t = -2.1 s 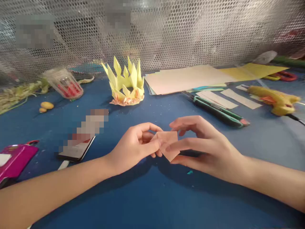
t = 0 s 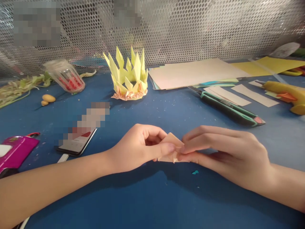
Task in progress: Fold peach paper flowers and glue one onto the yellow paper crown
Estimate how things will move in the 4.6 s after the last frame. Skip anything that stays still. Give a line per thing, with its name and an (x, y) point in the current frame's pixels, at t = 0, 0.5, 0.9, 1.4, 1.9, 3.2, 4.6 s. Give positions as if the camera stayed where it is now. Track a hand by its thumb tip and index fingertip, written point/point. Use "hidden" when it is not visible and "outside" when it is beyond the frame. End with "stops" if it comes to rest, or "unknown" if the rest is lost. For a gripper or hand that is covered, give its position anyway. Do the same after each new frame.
peach folded paper flower: (172, 147) (169, 145) (171, 138) (172, 137) (171, 140) (167, 139) (175, 152)
left hand: (182, 148)/(181, 153) (190, 148)/(163, 148) (184, 141)/(173, 145) (186, 150)/(169, 144) (181, 146)/(167, 139) (173, 144)/(168, 124) (176, 143)/(173, 160)
right hand: (182, 156)/(184, 158) (181, 153)/(174, 156) (179, 142)/(179, 145) (175, 140)/(179, 145) (175, 144)/(179, 146) (182, 148)/(170, 148) (184, 143)/(179, 147)

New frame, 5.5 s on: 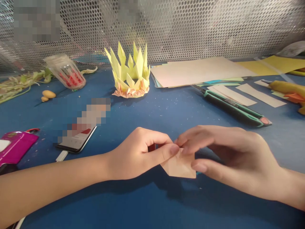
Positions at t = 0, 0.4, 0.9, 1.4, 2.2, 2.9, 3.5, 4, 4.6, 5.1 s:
peach folded paper flower: (180, 163) (179, 162) (178, 155) (173, 140) (175, 144) (173, 140) (177, 144) (176, 142) (173, 137) (169, 136)
left hand: (181, 149)/(160, 164) (175, 148)/(165, 165) (185, 153)/(175, 153) (178, 134)/(164, 129) (188, 161)/(168, 148) (186, 141)/(168, 136) (186, 141)/(166, 136) (188, 148)/(180, 133) (186, 148)/(177, 136) (176, 139)/(165, 125)
right hand: (185, 166)/(189, 161) (179, 149)/(180, 145) (188, 152)/(180, 152) (188, 145)/(175, 155) (178, 152)/(182, 156) (187, 145)/(179, 147) unknown

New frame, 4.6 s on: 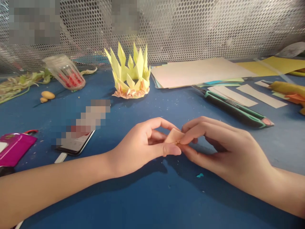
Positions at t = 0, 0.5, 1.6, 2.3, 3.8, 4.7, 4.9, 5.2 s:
peach folded paper flower: (174, 139) (171, 138) (177, 142) (176, 142) (180, 135) (180, 135) (182, 139) (186, 143)
left hand: (188, 151)/(179, 138) (177, 141)/(165, 127) (178, 145)/(164, 146) (180, 152)/(169, 163) (168, 141)/(173, 151) (181, 143)/(180, 140) (182, 144)/(182, 145) (184, 149)/(188, 147)
right hand: (181, 142)/(183, 148) (181, 141)/(174, 146) (176, 153)/(177, 153) (172, 157)/(177, 156) (177, 145)/(177, 145) (183, 135)/(181, 132) (181, 143)/(181, 150) (180, 149)/(184, 157)

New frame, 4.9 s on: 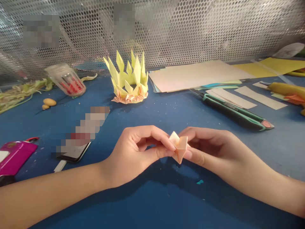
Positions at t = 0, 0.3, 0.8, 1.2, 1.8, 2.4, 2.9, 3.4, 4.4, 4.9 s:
peach folded paper flower: (178, 146) (182, 150) (177, 144) (175, 136) (159, 128) (159, 128) (159, 135) (160, 128) (162, 130) (160, 138)
left hand: (179, 151)/(177, 153) (180, 156)/(182, 155) (173, 145)/(182, 145) (173, 145)/(185, 133) (159, 130)/(161, 116) (159, 132)/(160, 113) (159, 133)/(167, 119) (166, 126)/(166, 115) (160, 121)/(167, 139) (160, 134)/(188, 136)
right hand: (176, 151)/(178, 157) (176, 156)/(181, 164) (179, 144)/(179, 154) (178, 135)/(183, 147) (160, 130)/(159, 137) (162, 128)/(157, 132) (164, 133)/(156, 137) (162, 128)/(160, 134) (172, 131)/(163, 136) (170, 136)/(165, 143)

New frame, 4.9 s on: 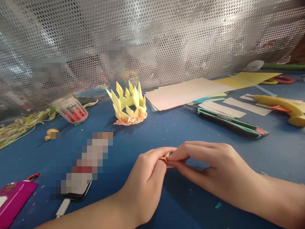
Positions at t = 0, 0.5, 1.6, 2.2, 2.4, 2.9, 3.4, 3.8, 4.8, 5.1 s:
peach folded paper flower: (166, 160) (168, 148) (170, 169) (170, 153) (169, 152) (170, 153) (173, 156) (173, 158) (170, 150) (170, 152)
left hand: (165, 156)/(192, 155) (172, 146)/(171, 147) (175, 143)/(160, 183) (180, 158)/(178, 150) (182, 154)/(177, 145) (180, 151)/(180, 147) (189, 157)/(187, 153) (190, 155)/(179, 170) (184, 156)/(177, 150) (186, 158)/(178, 152)
right hand: (175, 157)/(172, 165) (168, 151)/(172, 157) (178, 169)/(174, 176) (167, 154)/(174, 158) (169, 155)/(173, 157) (179, 155)/(176, 160) (199, 164)/(177, 165) (193, 161)/(173, 165) (178, 147)/(177, 152) (180, 150)/(178, 157)

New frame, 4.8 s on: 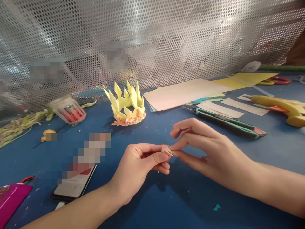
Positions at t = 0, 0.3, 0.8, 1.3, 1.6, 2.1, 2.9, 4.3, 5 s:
peach folded paper flower: (167, 151) (168, 153) (168, 154) (170, 157) (170, 155) (166, 149) (161, 148) (159, 154) (168, 155)
yellow paper crown: (127, 107) (127, 107) (127, 107) (127, 107) (127, 107) (127, 107) (136, 109) (158, 113) (158, 113)
yellow hot glue gun: (283, 107) (283, 107) (283, 107) (283, 107) (283, 107) (283, 107) (283, 107) (285, 107) (282, 79)
left hand: (181, 157)/(175, 151) (184, 159)/(176, 153) (186, 160)/(172, 167) (192, 167)/(176, 170) (191, 165)/(179, 162) (183, 144)/(166, 143) (178, 157)/(161, 149) (171, 158)/(162, 149) (177, 154)/(168, 152)
right hand: (175, 148)/(174, 153) (178, 151)/(176, 158) (187, 156)/(171, 158) (190, 161)/(173, 169) (193, 159)/(172, 162) (174, 124)/(166, 123) (150, 116)/(149, 109) (294, 104)/(299, 104) (270, 83)/(268, 82)

